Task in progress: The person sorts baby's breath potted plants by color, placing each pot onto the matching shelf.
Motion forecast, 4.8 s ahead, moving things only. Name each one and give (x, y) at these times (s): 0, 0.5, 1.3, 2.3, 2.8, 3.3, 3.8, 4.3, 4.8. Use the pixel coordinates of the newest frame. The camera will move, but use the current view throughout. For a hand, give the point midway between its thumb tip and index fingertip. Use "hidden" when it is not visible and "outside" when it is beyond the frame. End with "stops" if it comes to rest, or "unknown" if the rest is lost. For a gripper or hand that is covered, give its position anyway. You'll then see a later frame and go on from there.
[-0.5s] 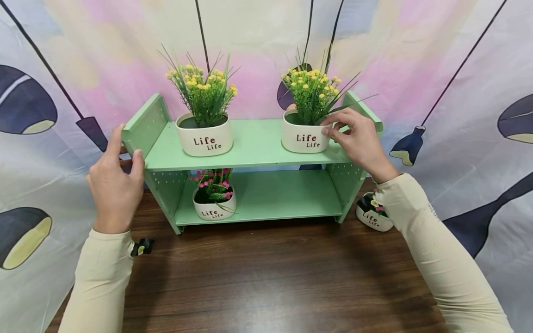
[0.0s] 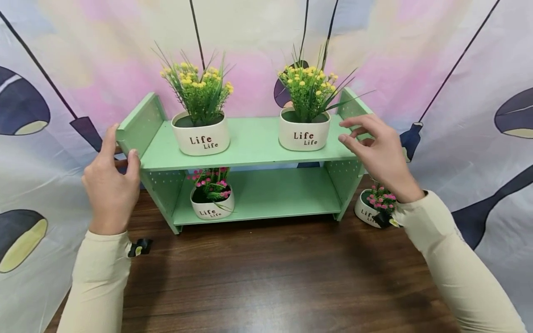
white pot of pink baby's breath: (375, 206) (375, 206) (375, 206) (375, 206) (378, 204) (377, 204) (374, 207) (374, 212) (368, 218)
right hand: (335, 131) (384, 168) (369, 214) (373, 221) (379, 216) (383, 213) (378, 219) (380, 224) (378, 233)

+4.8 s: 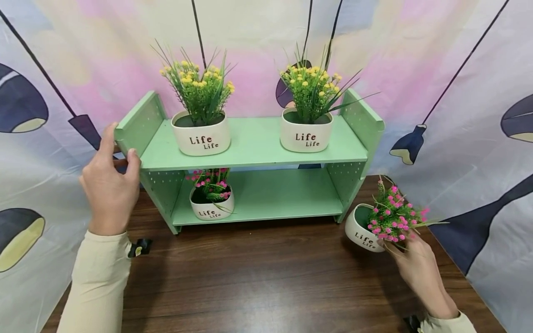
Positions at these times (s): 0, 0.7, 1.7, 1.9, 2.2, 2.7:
white pot of pink baby's breath: (374, 225) (343, 221) (306, 197) (303, 195) stops
right hand: (380, 236) (354, 228) (314, 208) (307, 204) (304, 199) (303, 199)

